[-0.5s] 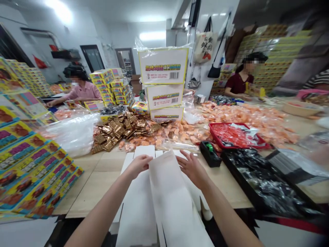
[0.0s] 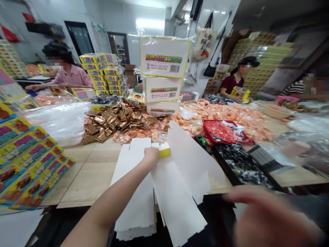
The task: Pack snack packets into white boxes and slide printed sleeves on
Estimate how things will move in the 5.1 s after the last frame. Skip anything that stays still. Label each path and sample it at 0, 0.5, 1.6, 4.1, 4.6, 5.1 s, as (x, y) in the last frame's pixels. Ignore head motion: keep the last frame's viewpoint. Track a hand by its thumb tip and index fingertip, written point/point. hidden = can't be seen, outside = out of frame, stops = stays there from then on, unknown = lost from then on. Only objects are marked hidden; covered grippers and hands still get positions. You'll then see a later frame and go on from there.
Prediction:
folding snack box, white inside and printed outside: (181, 182) (185, 173) (177, 175) hidden hidden (157, 163)
thin wrapped wooden stick: hidden hidden hidden (175, 137) (179, 136) (171, 148)
left hand: (161, 157)/(158, 154) (162, 156)/(159, 152) (156, 208)/(168, 191) unknown

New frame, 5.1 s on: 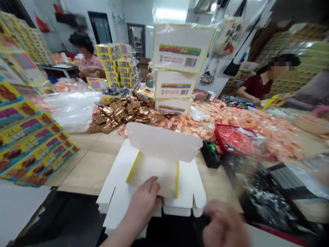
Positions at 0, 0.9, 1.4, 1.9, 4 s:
folding snack box, white inside and printed outside: (157, 166) (157, 158) (157, 154) stops
silver foil tray: hidden (290, 174) (328, 165) (143, 172) (148, 179)
small black item in clear wrapper: hidden hidden hidden (260, 175) (163, 174)
thin wrapped wooden stick: (181, 147) (165, 177) stops
right hand: (210, 203)/(210, 185) (297, 178)/(310, 177) (321, 173)/(314, 174) (260, 167)/(255, 163) (189, 185)/(184, 180)

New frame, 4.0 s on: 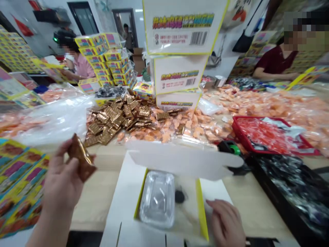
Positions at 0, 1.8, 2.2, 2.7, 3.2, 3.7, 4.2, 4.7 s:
gold foil sachet: (82, 158) (164, 195) stops
wrapped orange candy: hidden hidden hidden hidden hidden hidden (202, 125) (281, 193)
wrapped orange candy: hidden hidden (159, 143) (158, 140) (159, 138) (154, 140) (150, 137) (147, 155)
wrapped orange candy: hidden hidden (170, 124) (163, 135) (162, 134) (156, 131) (151, 129) (146, 147)
left hand: (82, 156)/(72, 142) (137, 144)/(138, 145) (162, 137)/(163, 136) (164, 140)/(165, 139) (160, 133)/(159, 131) (154, 129)/(155, 131) (151, 129)/(150, 132) unknown
right hand: (217, 214)/(210, 206) (201, 116)/(195, 115) (172, 128)/(167, 125) (166, 129)/(163, 132) (189, 127)/(190, 127) (194, 120)/(195, 122) (199, 119)/(200, 121) (272, 155)/(280, 174)

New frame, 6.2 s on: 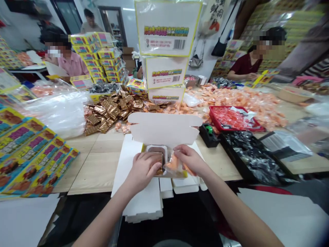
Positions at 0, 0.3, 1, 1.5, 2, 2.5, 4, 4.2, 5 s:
folding snack box, white inside and printed outside: (164, 150) (164, 150) (164, 150) (164, 150) (164, 150) (164, 151) (157, 154) (157, 154) (167, 150)
wrapped orange candy: (173, 164) (192, 160) (180, 158) (176, 153) (178, 164) (173, 167) stops
wrapped orange candy: (175, 159) (190, 156) (180, 152) (178, 149) (174, 155) stops
small red and clear sachet: hidden hidden hidden hidden hidden hidden (227, 117) (235, 116) (174, 163)
left hand: (162, 165)/(164, 157) (157, 154)/(148, 140) (158, 160)/(155, 145) (158, 161)/(156, 146) (170, 171)/(166, 150) (155, 177)/(156, 161) unknown
right hand: (173, 151)/(172, 151) (183, 143)/(178, 141) (181, 167)/(176, 164) (180, 159)/(177, 161) (178, 160)/(176, 153) (177, 174)/(176, 165) (224, 117)/(224, 119) (235, 118)/(233, 114) (188, 134)/(187, 131)

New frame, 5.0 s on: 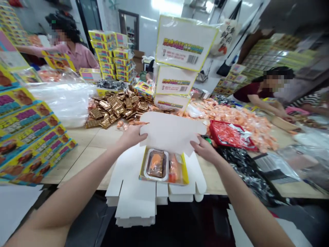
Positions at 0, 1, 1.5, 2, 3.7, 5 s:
folding snack box, white inside and printed outside: (166, 154) (164, 157) (163, 154) (165, 154) (158, 161) (165, 160)
left hand: (146, 133)/(146, 129) (155, 154)/(152, 144) (156, 152)/(151, 142) (145, 135)/(148, 140) (165, 158)/(186, 149) (176, 163)/(182, 161)
right hand: (191, 142)/(190, 139) (199, 145)/(193, 139) (189, 147)/(186, 142) (184, 155)/(187, 144) (217, 144)/(215, 146) (187, 157)/(190, 147)

